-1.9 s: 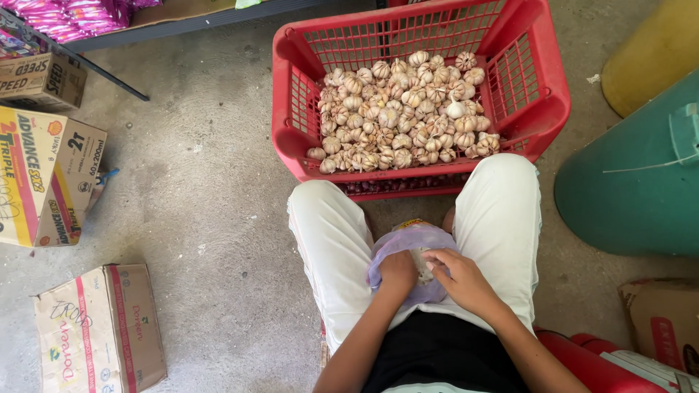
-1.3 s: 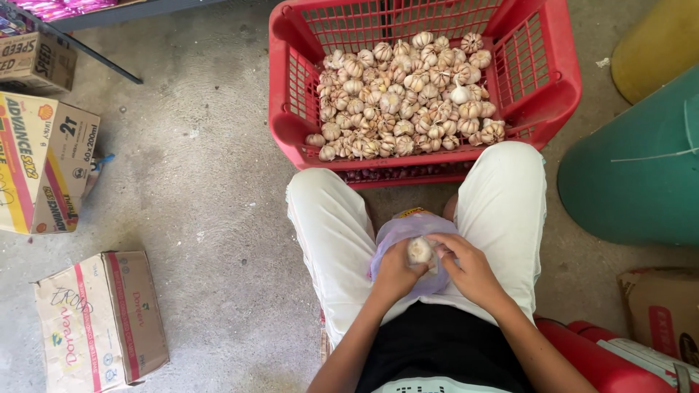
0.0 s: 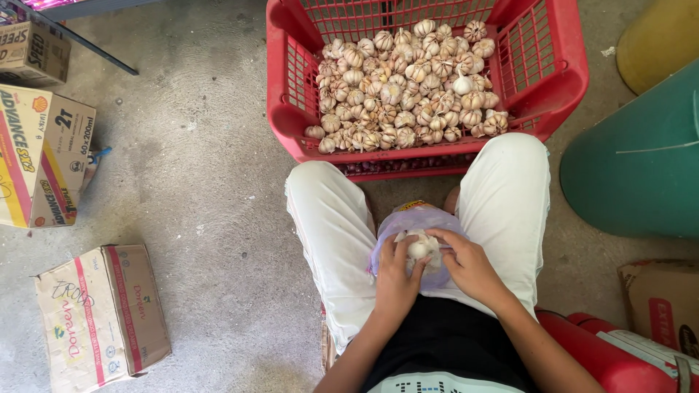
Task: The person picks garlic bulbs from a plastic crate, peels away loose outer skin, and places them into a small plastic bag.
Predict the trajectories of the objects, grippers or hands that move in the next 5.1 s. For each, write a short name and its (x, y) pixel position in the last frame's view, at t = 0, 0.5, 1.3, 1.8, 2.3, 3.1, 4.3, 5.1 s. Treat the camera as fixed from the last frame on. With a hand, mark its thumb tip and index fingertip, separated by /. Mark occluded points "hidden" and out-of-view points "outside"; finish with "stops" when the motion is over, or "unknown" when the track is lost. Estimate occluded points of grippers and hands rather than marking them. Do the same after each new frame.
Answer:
white garlic bulb: (418, 250) (412, 246) (403, 247) (403, 249) (411, 252) (410, 253) (414, 255) (390, 238)
left hand: (428, 259)/(414, 237) (420, 261)/(406, 243) (426, 264)/(396, 235) (425, 265)/(396, 239) (419, 266)/(406, 245) (417, 265)/(408, 245) (423, 277)/(421, 241) (377, 241)/(393, 229)
right hand: (446, 254)/(429, 231) (423, 260)/(423, 242) (434, 259)/(435, 257) (433, 263)/(430, 248) (418, 270)/(429, 254) (422, 267)/(430, 255) (436, 258)/(440, 254) (429, 267)/(430, 257)

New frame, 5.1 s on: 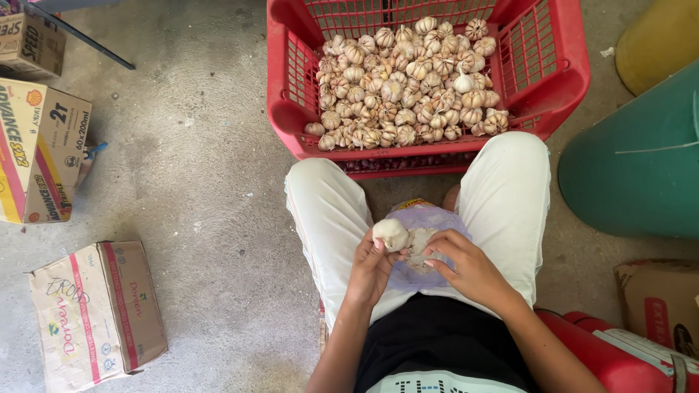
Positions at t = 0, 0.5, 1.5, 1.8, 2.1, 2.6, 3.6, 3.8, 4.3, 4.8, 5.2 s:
white garlic bulb: (390, 235) (412, 250) (415, 253) (417, 255) (414, 251) (413, 250) (414, 251) (416, 252) (406, 245) (412, 252) (412, 253)
left hand: (377, 238)/(393, 225) (414, 251)/(415, 233) (430, 276)/(418, 234) (431, 277)/(419, 236) (427, 273)/(414, 233) (426, 273)/(414, 235) (411, 252)/(416, 238) (413, 252)/(419, 235) (388, 237)/(414, 240) (397, 249)/(415, 235) (402, 255)/(414, 234)
right hand: (429, 264)/(430, 254) (420, 275)/(425, 241) (426, 271)/(433, 242) (428, 273)/(435, 245) (427, 268)/(435, 247) (434, 272)/(435, 261) (425, 268)/(432, 252) (430, 266)/(434, 256) (430, 268)/(432, 259) (420, 263)/(420, 232) (427, 262)/(420, 238)

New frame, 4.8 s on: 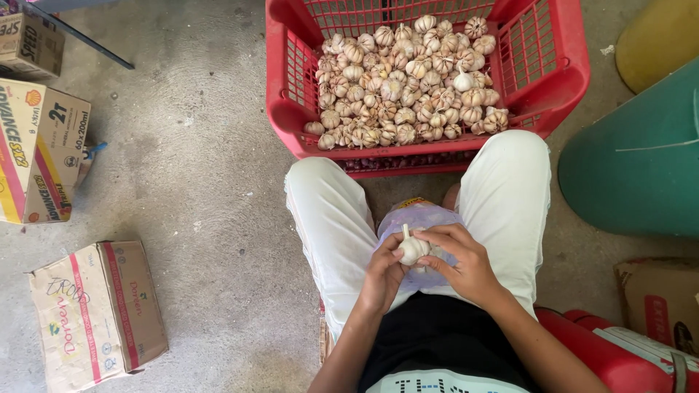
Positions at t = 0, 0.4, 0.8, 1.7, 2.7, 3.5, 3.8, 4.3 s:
left hand: (397, 248)/(415, 234) (402, 254)/(414, 233) (410, 259)/(413, 233) (424, 262)/(415, 237) (410, 252)/(413, 235) (397, 249)/(401, 226) (398, 250)/(407, 226) (389, 252)/(418, 235)
right hand: (421, 261)/(420, 230) (428, 261)/(420, 236) (433, 260)/(422, 236) (433, 251)/(426, 232) (442, 244)/(438, 234) (430, 249)/(432, 238) (435, 244)/(436, 239) (447, 231)/(450, 228)

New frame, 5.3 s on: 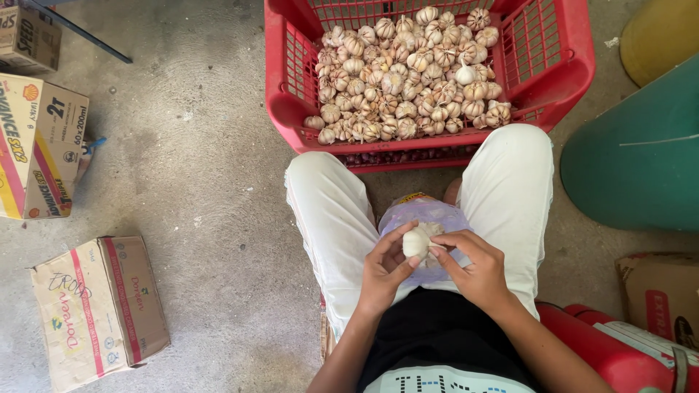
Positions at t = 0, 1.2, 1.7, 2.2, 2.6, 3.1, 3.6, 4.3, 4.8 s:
white garlic bulb: (415, 245) (414, 250) (408, 252) (403, 259) (401, 245) (420, 249) (417, 253) (408, 250) (414, 252)
left hand: (417, 259)/(410, 224) (404, 245)/(410, 234) (390, 242)/(416, 232) (389, 243)/(414, 247) (387, 236)/(403, 230) (420, 260)/(417, 228) (433, 272)/(416, 226) (390, 241)/(414, 225) (400, 244)/(413, 233)
right hand: (433, 252)/(434, 237) (433, 252)/(436, 247) (445, 239)/(447, 240) (466, 221)/(462, 225) (441, 246)/(438, 238) (425, 263)/(423, 240) (432, 249)/(422, 240) (443, 240)/(445, 233) (431, 250)/(428, 240)

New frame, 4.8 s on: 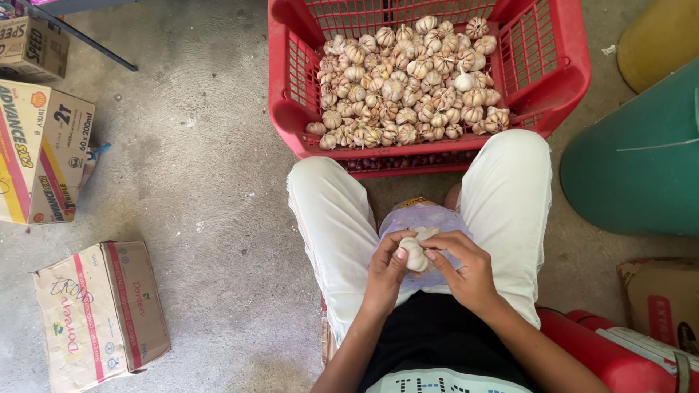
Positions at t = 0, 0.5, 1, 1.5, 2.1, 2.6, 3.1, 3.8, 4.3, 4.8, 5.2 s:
left hand: (399, 246)/(412, 235) (415, 259)/(408, 230) (390, 245)/(414, 231) (404, 254)/(410, 233) (411, 261)/(408, 244) (414, 260)/(407, 242) (425, 261)/(409, 245) (403, 248)/(409, 238) (400, 247)/(404, 232) (426, 275)/(407, 233) (415, 273)/(408, 240)
right hand: (430, 252)/(426, 242) (430, 252)/(429, 243) (436, 242)/(438, 240) (437, 243)/(430, 236) (432, 249)/(426, 240) (432, 248)/(425, 241) (432, 257)/(434, 251) (441, 239)/(438, 234) (426, 251)/(423, 238) (434, 248)/(427, 244) (447, 238)/(439, 243)

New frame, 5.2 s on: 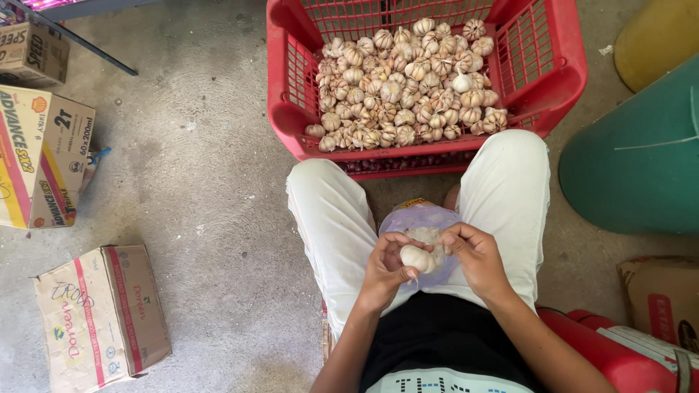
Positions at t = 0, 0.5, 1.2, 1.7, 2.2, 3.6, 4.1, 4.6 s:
white garlic bulb: (417, 259) (423, 260) (420, 256) (427, 260) (403, 241) (408, 259) (400, 245) (400, 243)
left hand: (416, 272)/(409, 240) (433, 278)/(409, 238) (428, 274)/(415, 242) (431, 275)/(421, 243) (389, 241)/(399, 216) (424, 262)/(412, 230) (376, 230)/(399, 221) (406, 245)/(402, 231)
right hand: (448, 237)/(440, 243) (432, 257)/(424, 246) (432, 260)/(427, 244) (436, 245)/(436, 248) (438, 245)/(438, 236) (422, 258)/(421, 249) (437, 242)/(432, 242) (412, 271)/(420, 246)

